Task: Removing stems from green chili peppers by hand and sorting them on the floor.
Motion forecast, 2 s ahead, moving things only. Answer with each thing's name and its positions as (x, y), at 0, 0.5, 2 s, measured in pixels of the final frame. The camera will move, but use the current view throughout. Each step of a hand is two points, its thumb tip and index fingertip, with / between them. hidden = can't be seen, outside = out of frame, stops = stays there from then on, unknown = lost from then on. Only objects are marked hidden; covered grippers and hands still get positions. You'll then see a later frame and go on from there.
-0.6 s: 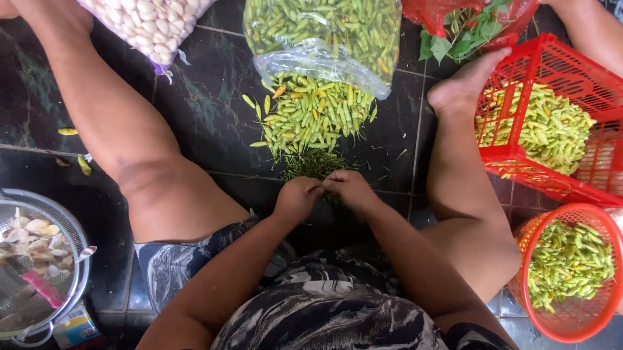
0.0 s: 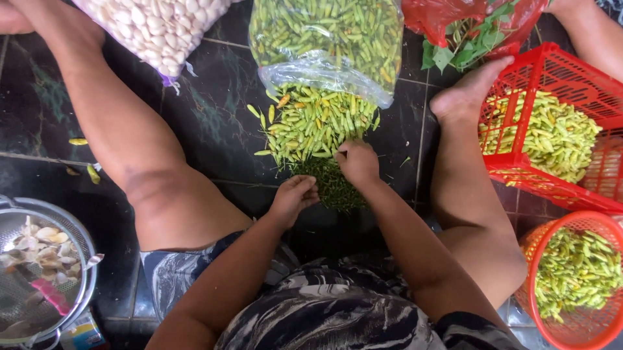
green chili pepper: (311, 191) (303, 192) (298, 187)
left hand: (312, 179)/(316, 181) (306, 171)/(311, 174) (299, 169)/(303, 170)

